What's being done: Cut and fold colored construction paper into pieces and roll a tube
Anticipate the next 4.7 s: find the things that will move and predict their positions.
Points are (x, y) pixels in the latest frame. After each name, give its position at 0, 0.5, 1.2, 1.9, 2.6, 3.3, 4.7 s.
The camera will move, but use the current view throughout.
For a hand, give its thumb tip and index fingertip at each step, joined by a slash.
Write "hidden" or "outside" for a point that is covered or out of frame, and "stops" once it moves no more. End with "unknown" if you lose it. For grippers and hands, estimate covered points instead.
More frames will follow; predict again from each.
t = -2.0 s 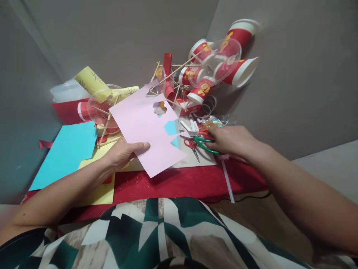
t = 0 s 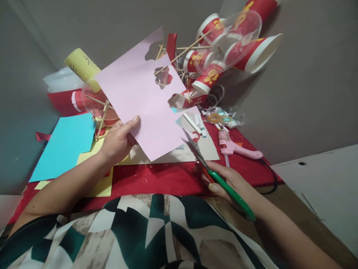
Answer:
pink paper sheet: (143, 101) (144, 104) (146, 107) (144, 105) (124, 87) (117, 61) (130, 78)
large scissors with green and red handles: (208, 170) (205, 173) (207, 176) (204, 175) (216, 167) hidden (203, 165)
creased blue paper rectangle: (175, 111) (175, 111) (175, 111) (175, 111) (175, 111) (175, 111) (173, 130)
left hand: (141, 117)/(145, 116) (157, 134)/(150, 115) (161, 142)/(154, 123) (158, 142)/(154, 126) (146, 123)/(138, 105) (124, 102)/(117, 91) (114, 100)/(119, 94)
right hand: (203, 183)/(195, 173) (194, 183)/(195, 179) (197, 184)/(198, 179) (194, 184)/(196, 183) (208, 174)/(213, 168) unknown

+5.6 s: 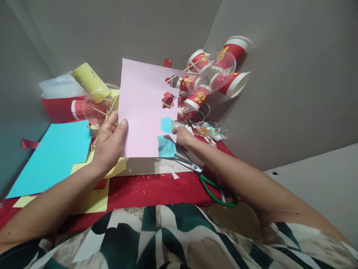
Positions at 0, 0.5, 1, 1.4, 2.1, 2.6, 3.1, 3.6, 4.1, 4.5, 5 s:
pink paper sheet: (147, 111) (142, 106) (142, 108) (140, 109) (136, 123) (135, 114) (142, 118) (150, 122) (160, 127) (163, 128) (206, 162)
creased blue paper rectangle: (171, 138) (170, 136) (174, 134) (287, 100) (158, 136) (151, 135) (155, 133) (169, 133) (182, 140) (185, 145) (183, 152)
left hand: (129, 120)/(132, 110) (125, 116)/(127, 105) (126, 118)/(128, 108) (123, 120)/(127, 110) (137, 132)/(143, 124) (136, 133)/(144, 128) (146, 139)/(140, 127) (149, 145)/(146, 129) (155, 148)/(154, 134) (158, 150)/(155, 159) (162, 155)/(161, 164)

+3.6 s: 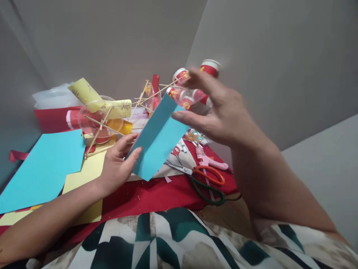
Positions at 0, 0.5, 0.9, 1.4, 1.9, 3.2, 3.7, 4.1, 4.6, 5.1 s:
pink paper sheet: (143, 130) (151, 134) (154, 135) (192, 163) (182, 163) (138, 136) (143, 138) (165, 135) (183, 130) (182, 137)
creased blue paper rectangle: (158, 138) (167, 145) (169, 149) (169, 155) (162, 151) (105, 150) (114, 157) (143, 138) (148, 139) (151, 159)
left hand: (143, 150)/(140, 136) (148, 153)/(147, 141) (151, 154)/(148, 163) (155, 159)/(154, 168) (150, 149)/(154, 146) (137, 144)/(162, 153) (148, 153)/(161, 160) (141, 140)/(136, 140) (137, 141)/(138, 142) unknown
right hand: (173, 119)/(181, 80) (174, 122)/(180, 126) (177, 122)/(178, 123) (170, 127)/(176, 125) (169, 119)/(165, 110) (158, 115)/(163, 124) (159, 121)/(163, 128) (163, 155)/(156, 147) (182, 148)/(180, 152) (192, 160)/(190, 161)

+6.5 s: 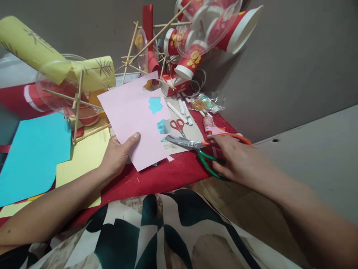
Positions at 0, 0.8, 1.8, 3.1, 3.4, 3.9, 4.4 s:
pink paper sheet: (136, 123) (124, 110) (119, 107) (125, 110) (124, 110) (125, 109) (126, 115)
large scissors with green and red handles: (201, 147) (224, 173) (194, 172) (187, 177) (186, 175) (184, 175) (183, 172)
left hand: (140, 133)/(139, 132) (131, 128)/(133, 124) (132, 129)/(134, 131) (137, 135)/(136, 137) (137, 136)/(136, 141) (138, 136)/(138, 141) (140, 137)/(139, 136)
right hand: (213, 158)/(208, 141) (224, 187)/(204, 172) (200, 193)/(188, 178) (181, 184)/(185, 181) (180, 183)/(185, 181) (180, 183)/(183, 181) (177, 179)/(185, 183)

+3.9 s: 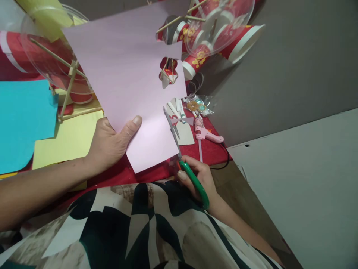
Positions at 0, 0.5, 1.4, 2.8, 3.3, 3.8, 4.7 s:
pink paper sheet: (133, 86) (134, 93) (139, 111) (144, 125) (150, 134) (155, 141) (151, 145)
large scissors with green and red handles: (182, 161) (180, 158) (180, 160) (191, 184) (195, 193) (200, 199) (189, 176)
left hand: (143, 117)/(139, 124) (146, 119)/(141, 119) (142, 119)/(141, 113) (137, 110)/(135, 111) (142, 115)/(139, 118) (148, 120)/(145, 117) (142, 115)/(141, 108)

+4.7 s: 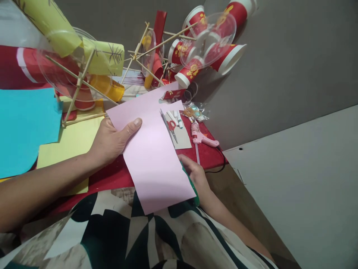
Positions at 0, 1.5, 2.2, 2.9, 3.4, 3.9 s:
pink paper sheet: (151, 148) (144, 187) (149, 146) (148, 135) (144, 123) (149, 125)
large scissors with green and red handles: (187, 178) (184, 158) (182, 137) stops
left hand: (143, 121)/(141, 114) (156, 141)/(151, 139) (136, 117)/(137, 112) (139, 138)/(155, 122) (137, 123)/(143, 118) (138, 131)/(139, 138)
right hand: (168, 174)/(169, 168) (172, 168)/(181, 172) (178, 148)/(176, 129) (157, 124)/(160, 131) (162, 105)/(158, 102) (152, 128)/(155, 127)

